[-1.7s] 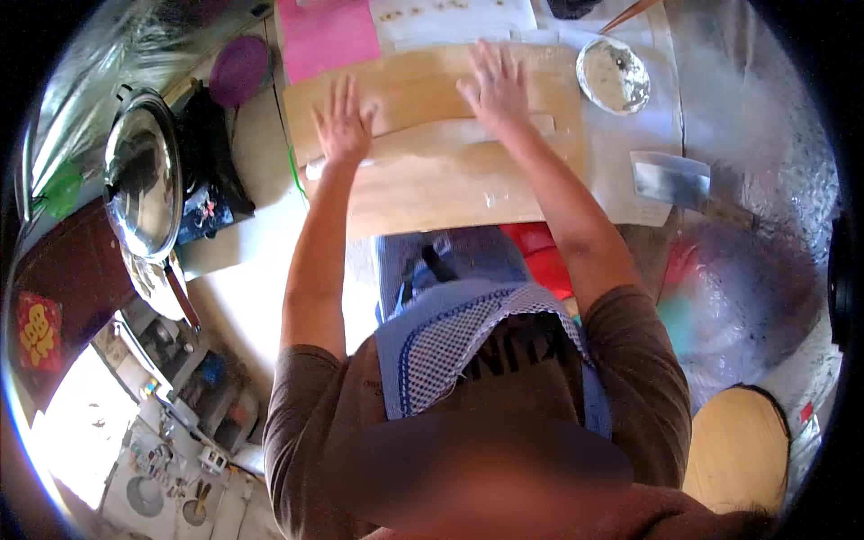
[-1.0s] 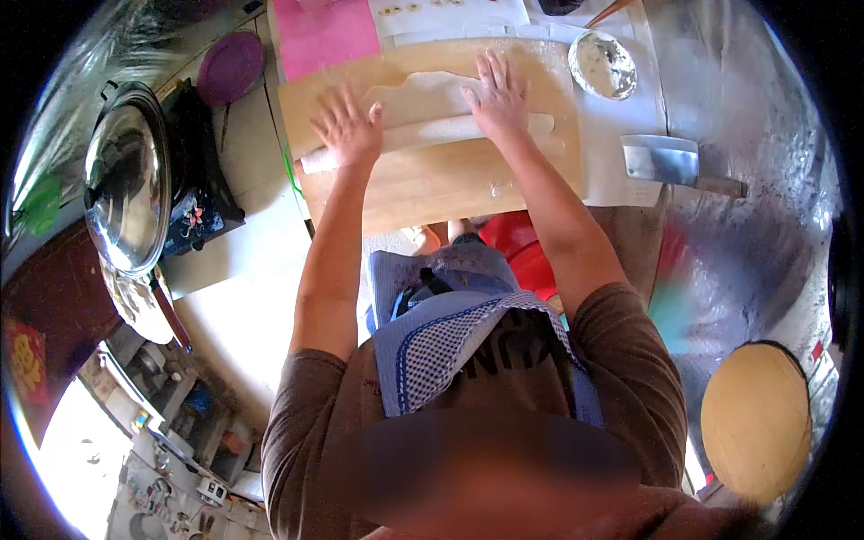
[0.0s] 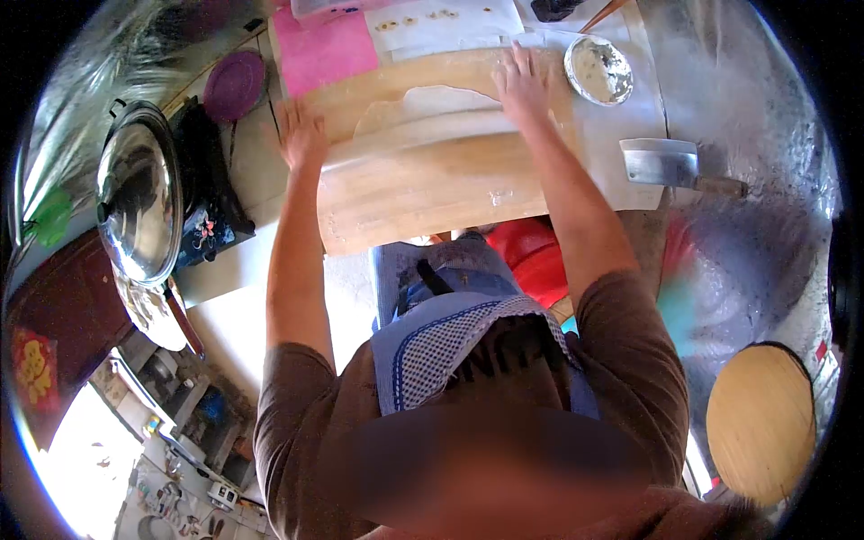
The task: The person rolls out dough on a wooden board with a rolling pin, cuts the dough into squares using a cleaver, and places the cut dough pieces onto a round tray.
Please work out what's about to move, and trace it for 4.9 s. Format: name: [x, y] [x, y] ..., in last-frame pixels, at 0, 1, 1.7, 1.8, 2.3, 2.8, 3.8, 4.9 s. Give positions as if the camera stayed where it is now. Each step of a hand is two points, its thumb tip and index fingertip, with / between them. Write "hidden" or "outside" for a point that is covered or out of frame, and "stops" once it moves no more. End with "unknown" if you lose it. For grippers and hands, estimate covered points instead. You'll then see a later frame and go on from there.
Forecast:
wooden rolling pin: [421, 131] [428, 120] [486, 134] [467, 164] [443, 193] [447, 190] [444, 173] [433, 114]
sheet of dough: [425, 119] [428, 120] [472, 140] [464, 165] [443, 193] [445, 187] [442, 139] [433, 110]
left hand: [324, 126]/[303, 102] [416, 140]/[404, 114] [450, 170]/[426, 133] [442, 187]/[424, 154] [429, 202]/[414, 168] [408, 201]/[389, 167] [380, 191]/[353, 163] [408, 81]/[369, 55]
right hand: [493, 85]/[504, 60] [466, 123]/[455, 99] [499, 142]/[485, 124] [506, 169]/[481, 148] [465, 195]/[460, 160] [482, 181]/[479, 150] [507, 162]/[515, 130] [449, 73]/[464, 42]

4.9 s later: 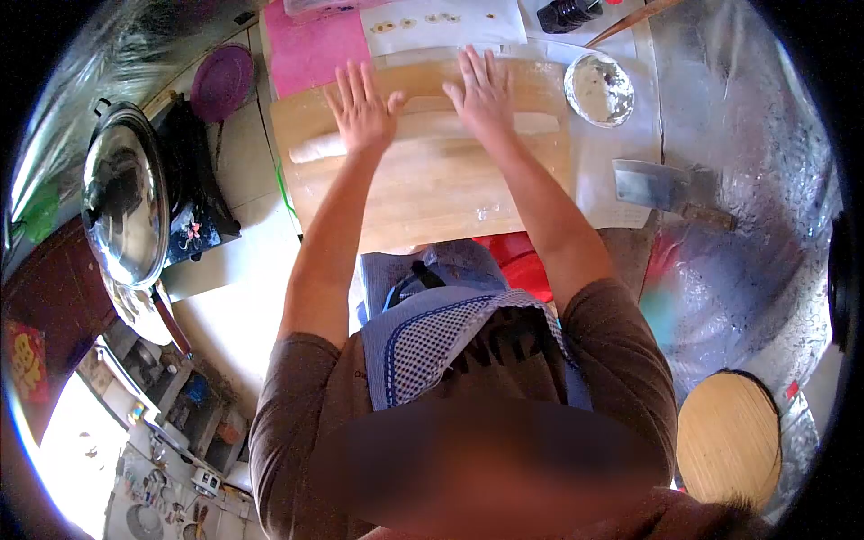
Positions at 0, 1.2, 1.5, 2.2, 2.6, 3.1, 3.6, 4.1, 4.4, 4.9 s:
wooden rolling pin: [425, 127] [426, 139] [429, 177] [422, 150] [431, 183] [429, 172] [422, 115] [419, 119] [424, 157] [422, 148]
sheet of dough: [425, 123] [426, 133] [429, 147] [421, 138] [432, 150] [429, 148] [422, 115] [419, 118] [424, 139] [424, 138]
left hand: [401, 91]/[363, 62] [367, 108]/[339, 73] [425, 219]/[407, 177] [419, 148]/[389, 107] [403, 229]/[377, 190] [364, 192]/[333, 158] [365, 137]/[351, 110] [350, 101]/[324, 72] [389, 213]/[370, 174] [368, 168]/[340, 134]
right hand: [445, 85]/[463, 52] [481, 85]/[497, 52] [450, 206]/[454, 169] [428, 144]/[439, 103] [463, 211]/[466, 170] [494, 165]/[506, 130] [482, 129]/[476, 94] [479, 84]/[492, 50] [481, 189]/[488, 150] [486, 145]/[495, 111]

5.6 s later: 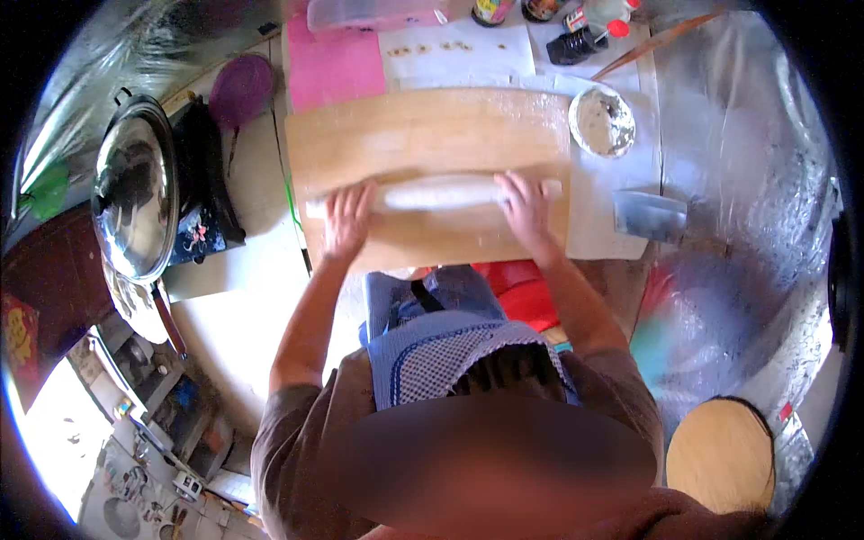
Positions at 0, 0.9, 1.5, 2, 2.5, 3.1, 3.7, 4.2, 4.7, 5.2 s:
wooden rolling pin: [435, 194] [431, 163] [431, 171] [429, 152] [437, 231] [429, 184] [429, 212] [429, 213] [433, 207] [433, 207]
sheet of dough: [437, 193] [431, 150] [429, 157] [432, 148] [436, 221] [430, 159] [420, 174] [425, 175] stops
left hand: [370, 210]/[366, 182] [372, 143]/[343, 114] [355, 168]/[332, 137] [357, 137]/[334, 106] [394, 261]/[376, 227] [422, 235]/[405, 192] [399, 233]/[370, 197] [378, 244]/[350, 212] [372, 181]/[355, 164] [375, 177]/[364, 171]
right hand: [500, 193]/[499, 167] [484, 129]/[500, 99] [501, 143]/[518, 112] [490, 128]/[506, 96] [484, 243]/[488, 213] [457, 227]/[464, 187] [469, 222]/[472, 185] [495, 226]/[507, 195] [482, 157]/[487, 140] [474, 159]/[483, 146]

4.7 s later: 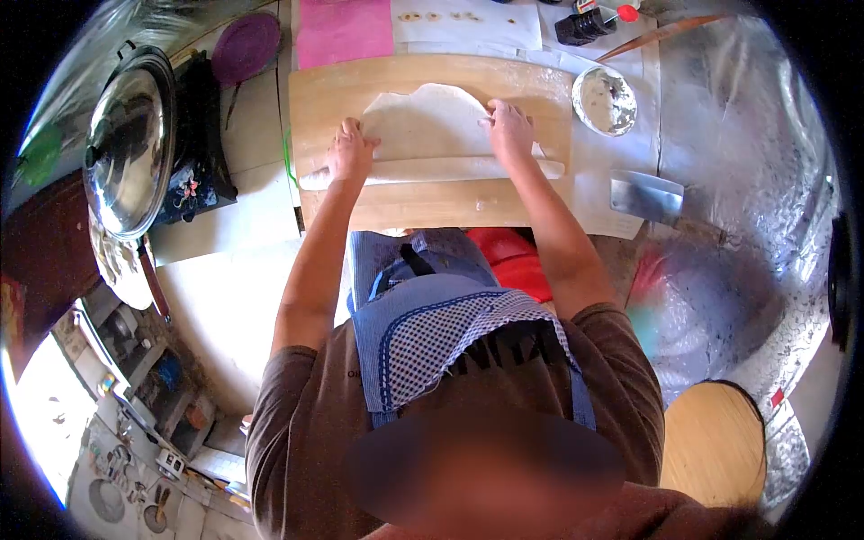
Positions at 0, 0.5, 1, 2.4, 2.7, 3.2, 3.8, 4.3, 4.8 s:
wooden rolling pin: [432, 169] [432, 169] [432, 169] [429, 135] [429, 109] [429, 158] [430, 168] [422, 77] [432, 149]
sheet of dough: [431, 132] [429, 135] [432, 129] [428, 119] [430, 107] [431, 129] [432, 134] [423, 90] [432, 119]
left hand: [372, 138]/[356, 122] [377, 135]/[365, 129] [383, 140]/[372, 112] [408, 138]/[387, 98] [401, 82]/[371, 45] [380, 170]/[355, 133] [366, 203]/[347, 164] [328, 102]/[337, 72] [374, 159]/[367, 127]
right hand: [485, 122]/[491, 107] [477, 123]/[486, 112] [484, 121]/[490, 100] [447, 128]/[458, 89] [448, 78]/[467, 43] [469, 172]/[486, 134] [483, 187]/[498, 148] [525, 92]/[517, 67] [481, 145]/[483, 116]

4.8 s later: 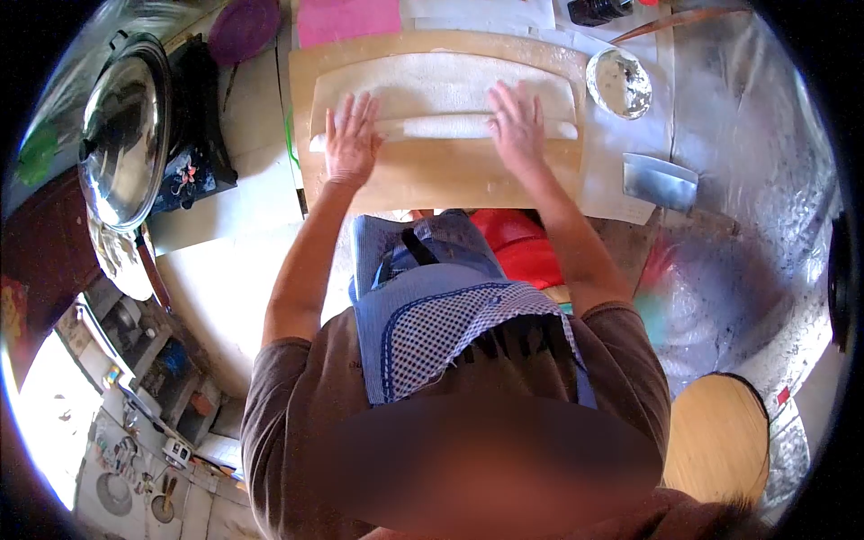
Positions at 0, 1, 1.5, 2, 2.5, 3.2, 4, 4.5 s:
wooden rolling pin: [441, 127] [433, 162] [436, 166] [470, 176] [458, 185] [448, 189] [453, 164] [442, 107]
sheet of dough: [440, 97] [439, 110] [441, 113] [454, 121] [445, 123] [445, 123] [446, 111] [443, 92]
left hand: [380, 138]/[373, 105] [321, 152]/[304, 139] [312, 136]/[310, 140] [376, 191]/[375, 174] [376, 202]/[376, 187] [373, 203]/[374, 192] [372, 172]/[373, 151] [403, 133]/[389, 95]
right hand: [493, 124]/[496, 94] [494, 173]/[492, 148] [493, 177]/[490, 156] [599, 101]/[601, 90] [630, 75]/[631, 68] [429, 110]/[413, 101] [500, 155]/[502, 126] [477, 132]/[484, 98]

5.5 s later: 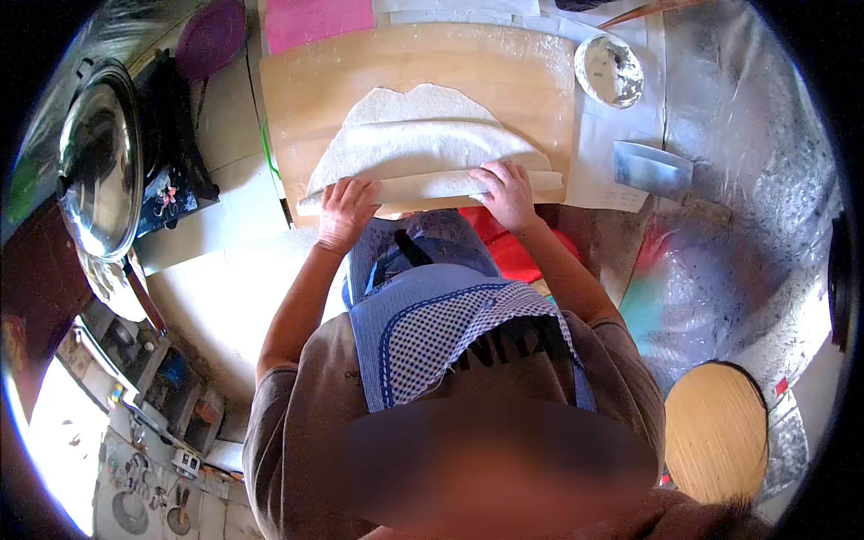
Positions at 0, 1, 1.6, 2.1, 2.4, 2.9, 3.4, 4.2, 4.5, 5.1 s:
wooden rolling pin: [429, 185] [425, 140] [423, 85] [434, 82] [435, 131] [436, 91] [436, 111] [435, 105] [436, 181] [432, 131]
sheet of dough: [427, 146] [423, 123] [422, 88] [428, 82] [431, 130] [430, 90] [430, 109] [430, 104] [434, 175] [431, 110]
left hand: [376, 207]/[377, 184] [421, 191]/[413, 145] [352, 109]/[351, 75] [348, 107]/[360, 71] [358, 158]/[365, 126] [367, 101]/[357, 64] [430, 121]/[425, 83] [375, 126]/[373, 93] [389, 208]/[378, 169] [443, 180]/[429, 133]
right hand: [481, 194]/[475, 172] [435, 179]/[442, 136] [504, 97]/[499, 68] [525, 96]/[514, 57] [512, 148]/[503, 121] [506, 99]/[513, 64] [446, 108]/[454, 73] [494, 121]/[497, 87] [489, 191]/[494, 160] [440, 169]/[449, 130]

